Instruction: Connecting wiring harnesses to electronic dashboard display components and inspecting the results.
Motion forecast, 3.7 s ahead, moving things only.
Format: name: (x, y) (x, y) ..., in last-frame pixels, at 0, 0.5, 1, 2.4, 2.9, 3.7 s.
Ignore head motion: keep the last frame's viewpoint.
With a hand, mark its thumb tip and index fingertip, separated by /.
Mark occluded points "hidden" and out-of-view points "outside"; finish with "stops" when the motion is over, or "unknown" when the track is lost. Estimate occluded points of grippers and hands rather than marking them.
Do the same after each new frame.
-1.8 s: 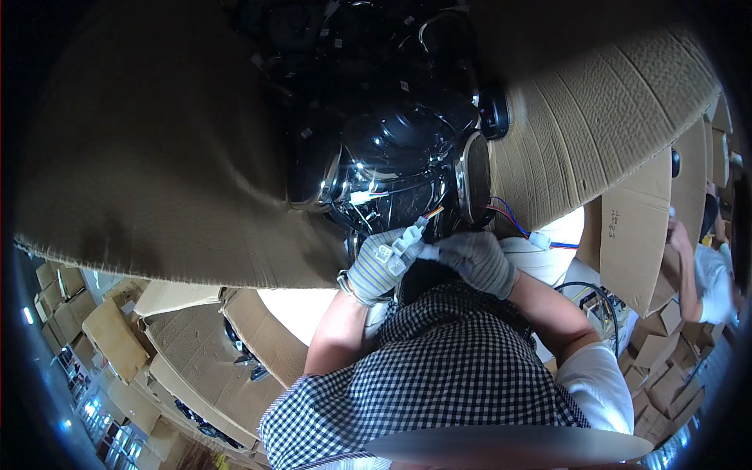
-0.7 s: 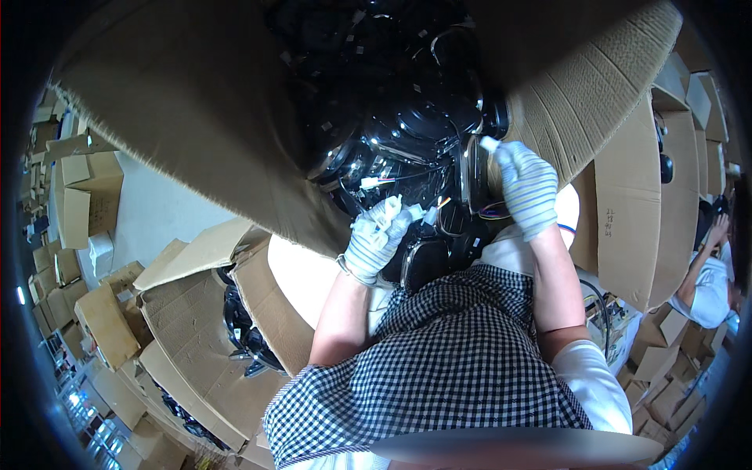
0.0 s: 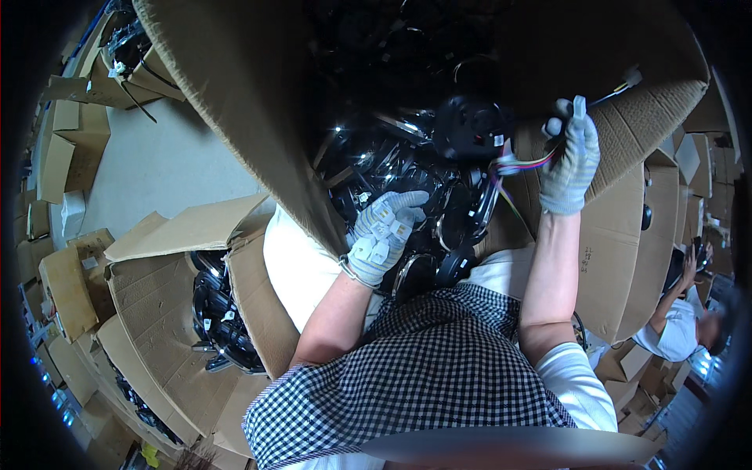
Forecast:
multicolored test wiring harness with white plug: (523, 164) (490, 193) (519, 218) (497, 182) (507, 165) (521, 218)
bunch of black dashboard displays with white connectors: (382, 188) (377, 182) (399, 185) (403, 182) (372, 167) (401, 175)
left hand: (418, 209)/(418, 197) (395, 194)/(403, 184) (437, 235)/(439, 213) (424, 232)/(424, 213) (401, 197)/(401, 170) (429, 231)/(429, 199)
right hand: (566, 117)/(553, 105) (437, 224)/(431, 221) (464, 225)/(460, 228) (483, 143)/(477, 143) (432, 162)/(421, 156) (451, 212)/(449, 224)

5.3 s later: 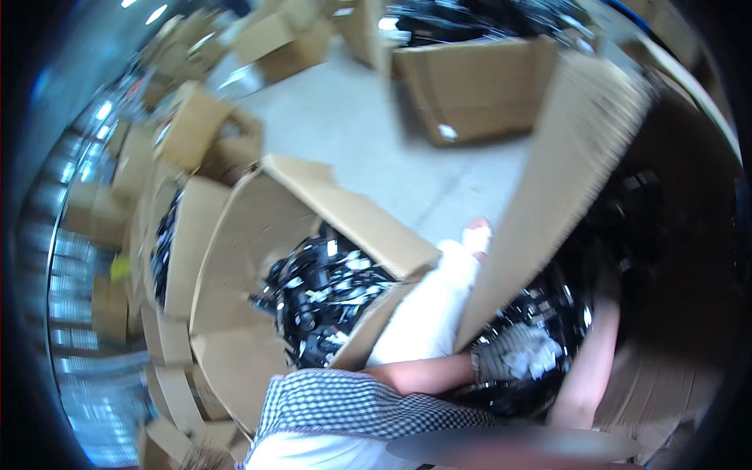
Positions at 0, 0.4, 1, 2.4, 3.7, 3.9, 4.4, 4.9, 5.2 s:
multicolored test wiring harness with white plug: hidden hidden hidden (579, 366) (574, 383) (559, 410) (545, 417) (564, 399) (568, 385)
large open cardboard box: (611, 247) (611, 247) (611, 247) (611, 247) (611, 247) (611, 247) (611, 247) (611, 247) (593, 264)
bunch of black dashboard displays with white connectors: (535, 329) (522, 340) (515, 315) (525, 312) (539, 311) (586, 390) (272, 389) (294, 289) (286, 295)
left hand: (545, 364)/(547, 361) (536, 357)/(541, 353) (532, 344)/(539, 340) (531, 347)/(537, 346) (567, 323)/(565, 318) (608, 385)/(615, 360) (109, 277)/(122, 260) (271, 255)/(261, 242) (384, 320)/(371, 281)
right hand: (596, 249)/(592, 242) (604, 347)/(616, 316) (579, 183)/(577, 168) (560, 382)/(553, 377) (569, 412)/(559, 411) (580, 444)/(564, 445) (581, 445)/(576, 435) (602, 412)/(602, 405) (605, 378)/(612, 370)

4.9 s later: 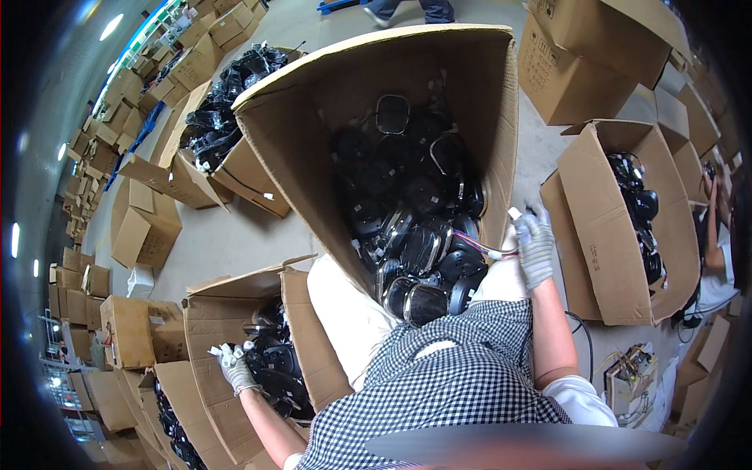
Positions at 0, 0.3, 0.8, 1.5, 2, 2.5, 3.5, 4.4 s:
multicolored test wiring harness with white plug: (479, 244) (477, 238) (484, 226) (495, 206) (597, 293) (536, 297) (544, 268) (507, 301)
large open cardboard box: (399, 159) (401, 168) (406, 202) (402, 204) (390, 195) (378, 157) stops
left hand: (236, 346)/(226, 344) (310, 309)/(275, 284) (340, 225)/(309, 211) (314, 164)/(300, 158) (306, 164)/(294, 166) (448, 314)/(449, 308) (460, 311)/(454, 306) (359, 236)/(352, 205)
right hand: (517, 218)/(516, 217) (494, 205)/(492, 196) (491, 151)/(491, 148) (556, 143)/(547, 135) (661, 285)/(651, 280) (508, 304)/(509, 294) (488, 305)/(496, 296) (504, 291)/(501, 282)

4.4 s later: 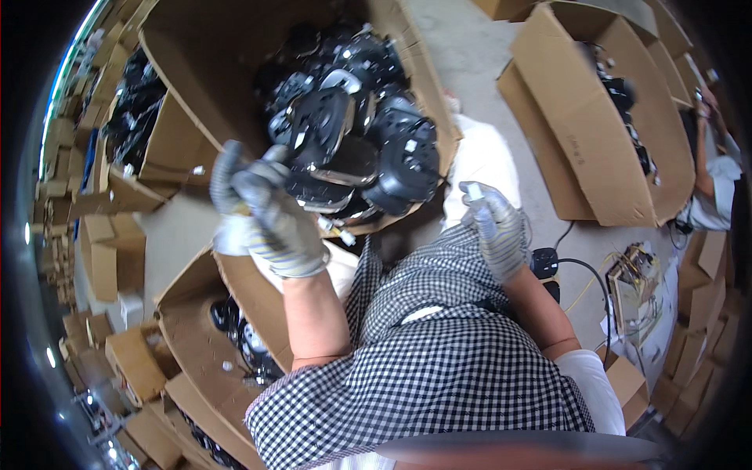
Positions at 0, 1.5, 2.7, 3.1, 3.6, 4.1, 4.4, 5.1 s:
multicolored test wiring harness with white plug: (482, 211) (415, 232) (389, 244) (389, 237) (389, 245) (442, 221) (451, 186) (470, 165)
large open cardboard box: (311, 94) (311, 94) (311, 94) (311, 94) (311, 94) (311, 94) (311, 94) (333, 120)
black dashboard display with chrome rim: (320, 123) (343, 151) (342, 123) (295, 119) (204, 255) hidden hidden hidden
black dashboard display with chrome rim: (315, 190) (315, 190) (315, 190) (315, 190) (315, 190) (315, 190) (311, 173) (348, 198)
left hand: (254, 175)/(245, 141) (388, 203)/(371, 186) (368, 140)/(328, 108) (302, 141)/(294, 124) (227, 267)/(226, 251) (228, 276)/(216, 258) (339, 190)/(308, 171) (368, 202)/(333, 188)
right hand: (475, 201)/(469, 190) (417, 210)/(406, 240) (373, 249)/(383, 258) (375, 242)/(377, 246) (386, 244)/(389, 247) (443, 201)/(435, 200) (457, 165)/(449, 160) (393, 114)/(388, 117)

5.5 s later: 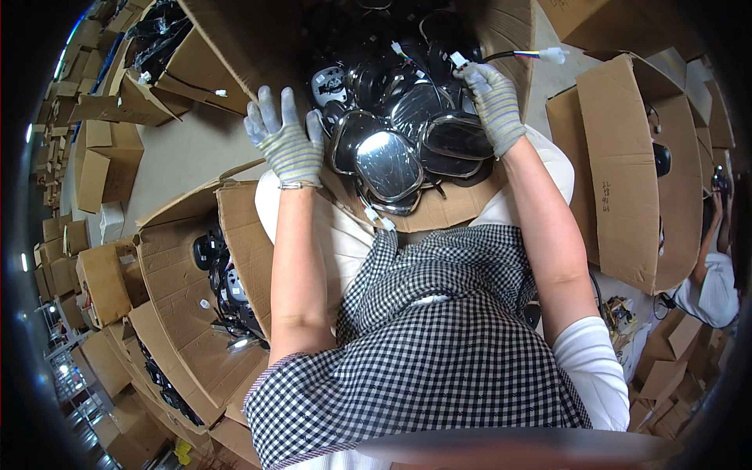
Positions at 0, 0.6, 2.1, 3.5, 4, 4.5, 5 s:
multicolored test wiring harness with white plug: (470, 76) (502, 170) (400, 110) (412, 74) (413, 48) (421, 73) (421, 70)
black dashboard display with chrome rim: (388, 164) (387, 166) (379, 156) (390, 178) (388, 182) stops
black dashboard display with chrome rim: (458, 137) (458, 137) (458, 137) (431, 116) (428, 117) stops
left hand: (314, 113)/(292, 89) (366, 98)/(370, 72) (368, 109)/(366, 91) (370, 37)/(383, 35) (387, 53)/(395, 56) (397, 75)/(404, 80) (397, 53)/(401, 42)
right hand: (464, 69)/(457, 72) (381, 133)/(374, 124) (396, 88)/(396, 102) (415, 64)/(410, 72) (414, 49)/(420, 50) (426, 77)/(433, 82) (422, 72)/(423, 78)

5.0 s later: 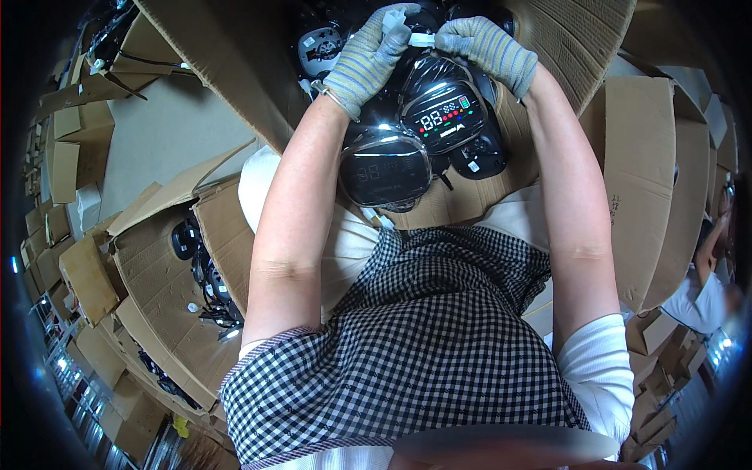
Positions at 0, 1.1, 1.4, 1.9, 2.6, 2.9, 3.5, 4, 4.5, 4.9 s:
multicolored test wiring harness with white plug: (432, 42) (441, 19) (440, 29) (459, 38) (465, 34) (462, 27) (537, 159) (489, 104) (488, 123) (528, 178)
black dashboard display with chrome rim: (384, 170) (378, 175) (369, 179) (384, 177) (381, 179) (378, 212) (355, 183) (404, 236) (411, 208) (415, 204)
black dashboard display with chrome rim: (444, 117) (436, 118) (426, 123) (437, 120) (437, 122) (419, 101) hidden hidden hidden hidden
black dashboard display with chrome rim: hidden hidden hidden hidden hidden (330, 132) (350, 136) (374, 67) (458, 69) (415, 83)
left hand: (411, 24)/(414, 8) (421, 29)/(432, 43) (412, 18)/(433, 46) (433, 27)/(441, 49) (453, 66)/(445, 66) (394, 162)/(412, 139) (372, 262)/(437, 265) (341, 141)/(383, 125) (290, 139)/(306, 114) (348, 146)/(356, 126)
right hand: (434, 45)/(433, 51) (465, 20)/(444, 7) (468, 23)/(440, 14) (461, 41)/(451, 29) (466, 29)/(465, 24) (459, 27)/(465, 35) (378, 133)/(372, 126) (456, 84)/(444, 88) (487, 93)/(476, 83) (423, 122)/(416, 127)

